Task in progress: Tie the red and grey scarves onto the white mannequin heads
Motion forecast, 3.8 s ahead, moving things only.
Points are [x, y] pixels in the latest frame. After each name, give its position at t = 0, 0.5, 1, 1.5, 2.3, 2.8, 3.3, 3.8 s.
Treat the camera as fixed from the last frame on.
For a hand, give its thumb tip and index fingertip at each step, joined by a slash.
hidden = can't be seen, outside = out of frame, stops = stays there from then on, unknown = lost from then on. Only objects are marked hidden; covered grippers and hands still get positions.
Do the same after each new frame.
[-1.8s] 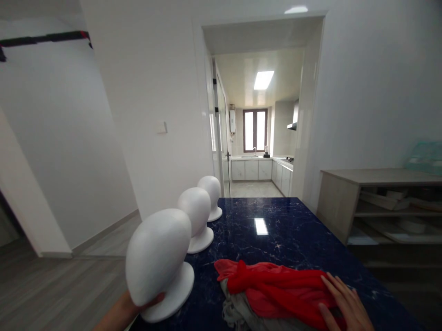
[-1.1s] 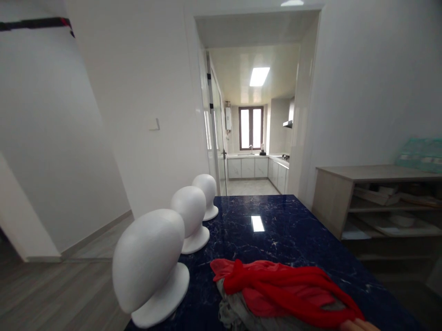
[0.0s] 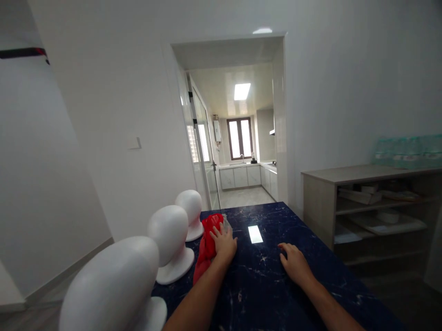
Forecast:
grey scarf: [227, 228] [226, 246] stops
left hand: [246, 247]/[241, 239] [258, 277]/[259, 265] [261, 275]/[258, 253] [266, 283]/[263, 257] stops
right hand: [282, 254]/[276, 248] [271, 262]/[270, 252] [252, 272]/[246, 254] [254, 288]/[242, 267] [254, 286]/[242, 266] [254, 286]/[242, 269] stops

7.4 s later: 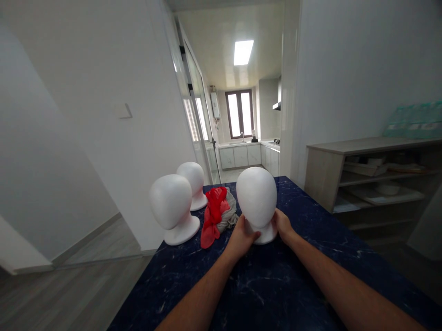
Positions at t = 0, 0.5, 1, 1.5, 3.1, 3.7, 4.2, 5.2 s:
bright red scarf: [215, 202] [215, 202] [216, 201] [210, 179] [297, 160] [278, 176] [279, 228] [268, 237]
left hand: [258, 233]/[251, 212] [226, 220]/[221, 217] [214, 208]/[215, 208] [191, 133]/[204, 138] [193, 122]/[204, 118] [204, 157]/[210, 154] [211, 213]/[216, 205] [272, 241]/[271, 232]
right hand: [271, 205]/[265, 210] [273, 204]/[269, 206] [275, 204]/[270, 205] [300, 192]/[296, 190] [341, 169]/[340, 183] [282, 171]/[285, 177] [275, 212]/[276, 218] [268, 223]/[270, 228]

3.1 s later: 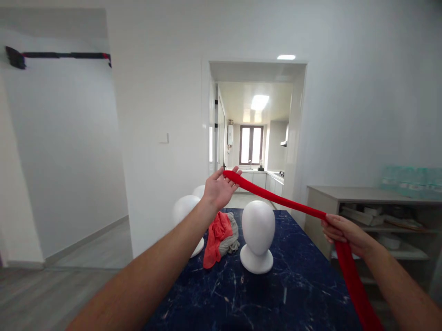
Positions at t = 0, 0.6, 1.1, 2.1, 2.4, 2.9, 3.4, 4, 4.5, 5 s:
bright red scarf: [290, 204] [278, 211] [275, 259] [264, 266] [262, 266] [260, 263] [262, 269] [261, 273] [269, 284] [279, 266]
left hand: [224, 168]/[230, 165] [221, 186]/[225, 184] [219, 234]/[224, 228] [268, 270]/[268, 262] [270, 272]/[267, 257] [268, 272]/[266, 262] [261, 264]/[263, 260] [261, 263]/[262, 259] [261, 264]/[261, 258] [259, 271]/[250, 244]
right hand: [323, 215]/[324, 226] [282, 207]/[284, 213] [274, 244]/[273, 250] [266, 253]/[268, 258] [262, 264]/[263, 274] [268, 271]/[259, 269] [272, 265]/[267, 258] [268, 301]/[258, 283] [280, 305]/[280, 302] [307, 265]/[304, 265]

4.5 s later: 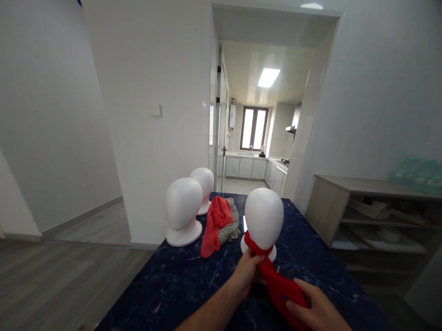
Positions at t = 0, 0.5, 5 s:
white foam mannequin head: [184, 209] [184, 209] [196, 201]
bright red scarf: [275, 280] [286, 262] [293, 212]
left hand: [266, 257]/[265, 250] [262, 264]/[253, 234] [210, 224]/[199, 212]
right hand: [287, 304]/[285, 299] [321, 265]/[315, 262] [274, 237]/[272, 241]

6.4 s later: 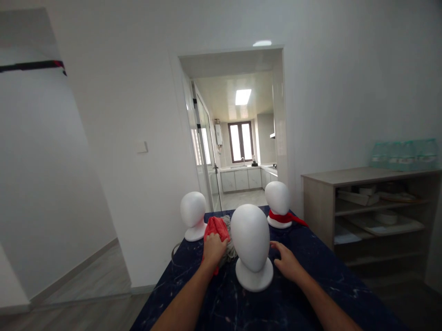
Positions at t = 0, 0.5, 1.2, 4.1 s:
coral red scarf: [216, 232] [215, 233] [209, 239] [251, 285]
right hand: [278, 262]/[267, 243] [278, 256]/[274, 241] [234, 247]/[249, 208] [268, 282]/[262, 272]

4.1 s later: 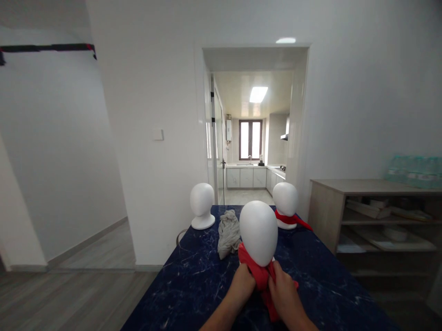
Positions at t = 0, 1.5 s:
right hand: [270, 277]/[265, 266] [267, 288]/[260, 275]

